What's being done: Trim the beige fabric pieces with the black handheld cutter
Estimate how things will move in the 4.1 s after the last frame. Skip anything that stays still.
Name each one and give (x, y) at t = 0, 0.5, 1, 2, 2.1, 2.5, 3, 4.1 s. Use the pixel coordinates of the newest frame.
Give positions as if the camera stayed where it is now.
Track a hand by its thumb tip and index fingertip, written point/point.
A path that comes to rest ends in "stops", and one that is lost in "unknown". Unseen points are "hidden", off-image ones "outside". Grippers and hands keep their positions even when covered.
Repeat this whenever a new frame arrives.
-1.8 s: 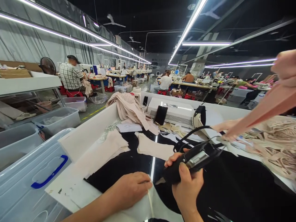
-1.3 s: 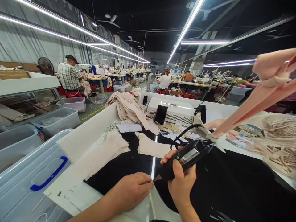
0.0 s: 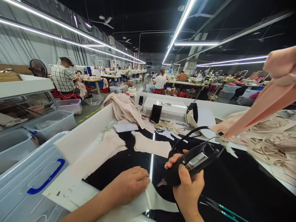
black handheld cutter: (194, 162) (190, 162) (185, 162) (217, 185) (215, 184) (203, 178) (197, 174) (191, 164)
beige fabric piece: (149, 200) (149, 201) (150, 200) (141, 191) stops
left hand: (148, 185)/(151, 185) (151, 192)/(154, 194) (148, 194)/(153, 195) (153, 205)/(160, 209) (152, 206)/(160, 209) (151, 207)/(160, 208) (151, 206)/(160, 210) (153, 203)/(158, 204)
right hand: (178, 161)/(185, 154) (175, 163)/(181, 156) (172, 163)/(177, 156) (196, 183)/(202, 173) (196, 182)/(201, 171) (186, 177)/(191, 167) (180, 173)/(185, 163) (175, 166)/(182, 159)

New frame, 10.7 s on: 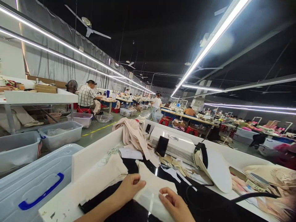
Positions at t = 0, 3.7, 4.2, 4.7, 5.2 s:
beige fabric piece: (154, 191) (156, 184) stops
beige fabric piece: (105, 176) (119, 200) outside outside outside
left hand: (149, 181)/(141, 188) (126, 195)/(129, 193) outside unknown

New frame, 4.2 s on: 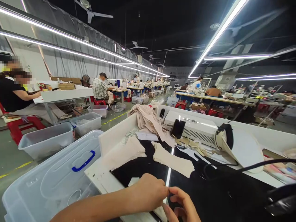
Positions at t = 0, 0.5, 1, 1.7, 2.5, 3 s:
beige fabric piece: (141, 194) (142, 202) (142, 204) (143, 206) (143, 206) (144, 209)

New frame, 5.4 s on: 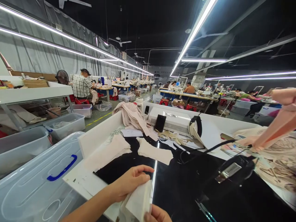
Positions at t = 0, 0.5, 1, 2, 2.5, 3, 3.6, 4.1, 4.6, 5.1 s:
black handheld cutter: (231, 173) (231, 173) (231, 173) (231, 173) (231, 173) (231, 173) (231, 173) (231, 173) (221, 167) (208, 193)
beige fabric piece: (138, 201) (154, 200) (148, 194) (145, 183) (144, 185) stops
left hand: (152, 181)/(154, 173) (157, 203)/(164, 190) (134, 181)/(141, 175) (148, 200)/(154, 193) (150, 200)/(156, 193) (152, 200)/(158, 194) (151, 199)/(158, 196) (160, 213)/(159, 209) (161, 210)/(157, 217) (159, 210)/(162, 216)

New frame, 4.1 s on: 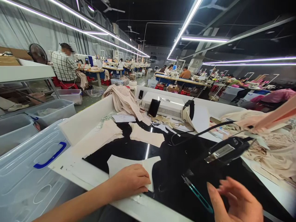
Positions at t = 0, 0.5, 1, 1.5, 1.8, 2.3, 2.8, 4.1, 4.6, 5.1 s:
black handheld cutter: (223, 152) (214, 150) (200, 179) (193, 174) (190, 173) (190, 172) (187, 171) (186, 169) (186, 169) (189, 175)
left hand: (149, 189)/(149, 186) (151, 186)/(146, 193) (149, 187)/(151, 191) (150, 188)/(152, 192) (152, 188)/(151, 191) (150, 189)/(152, 187) (149, 191)/(150, 188) (149, 189)/(151, 188) (149, 189)/(151, 188) (147, 196)/(148, 192)
right hand: (209, 183)/(226, 176) (193, 151)/(202, 147) (178, 176)/(190, 166) (174, 171)/(188, 161) (173, 171)/(188, 162) (173, 170)/(187, 161) (173, 168)/(188, 159) (172, 165)/(188, 157) (171, 166)/(188, 157) (173, 173)/(188, 163)

